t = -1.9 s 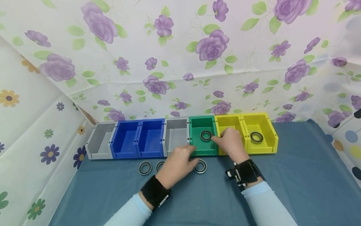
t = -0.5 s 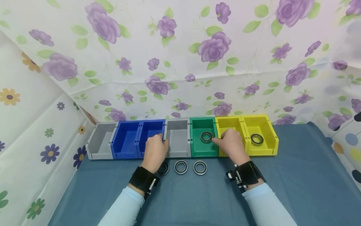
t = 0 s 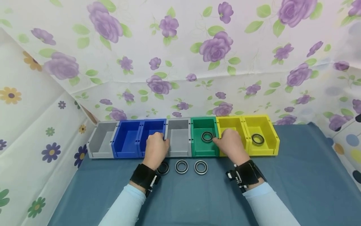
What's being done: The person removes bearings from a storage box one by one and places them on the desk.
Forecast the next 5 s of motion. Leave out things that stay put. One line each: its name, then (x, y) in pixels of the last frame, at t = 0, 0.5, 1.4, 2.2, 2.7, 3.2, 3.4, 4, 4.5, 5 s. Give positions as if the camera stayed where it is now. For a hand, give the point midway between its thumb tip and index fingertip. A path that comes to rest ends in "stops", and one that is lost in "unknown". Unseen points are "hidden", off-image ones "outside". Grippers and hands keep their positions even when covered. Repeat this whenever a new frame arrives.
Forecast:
black and silver ring bearing: (207, 137) (207, 137) hidden hidden (201, 142) (207, 139) (211, 142) (218, 156) (217, 166) (217, 167)
right hand: (214, 141) (200, 130) (196, 137) (195, 144) (195, 144) (200, 137) (203, 139) (209, 154) (209, 164) (210, 165)

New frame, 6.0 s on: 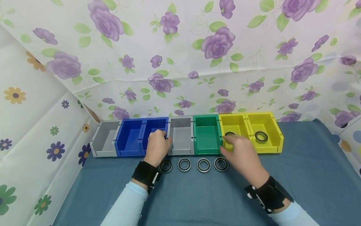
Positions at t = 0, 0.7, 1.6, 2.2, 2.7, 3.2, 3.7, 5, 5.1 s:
black and silver ring bearing: (230, 136) (230, 136) (229, 137) (229, 138) (230, 139) (232, 137) (235, 137) (239, 163) (239, 163)
right hand: (218, 143) (224, 130) (223, 137) (226, 141) (224, 140) (225, 136) (226, 134) (231, 160) (231, 161)

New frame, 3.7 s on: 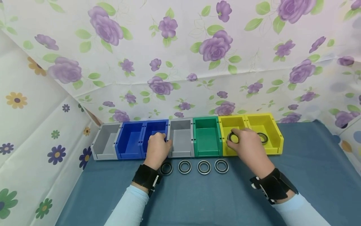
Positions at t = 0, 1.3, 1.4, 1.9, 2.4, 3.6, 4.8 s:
black and silver ring bearing: (235, 138) (239, 164) stops
right hand: (225, 136) (231, 162) (231, 163) (232, 162) (236, 152) (253, 134) (252, 139)

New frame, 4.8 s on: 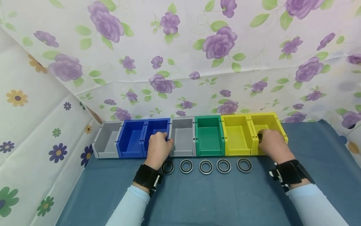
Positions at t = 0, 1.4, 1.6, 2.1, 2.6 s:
black and silver ring bearing: (262, 136) (270, 140) (271, 145) (270, 160) (267, 163)
right hand: (255, 139) (261, 139) (261, 144) (259, 158) (258, 162)

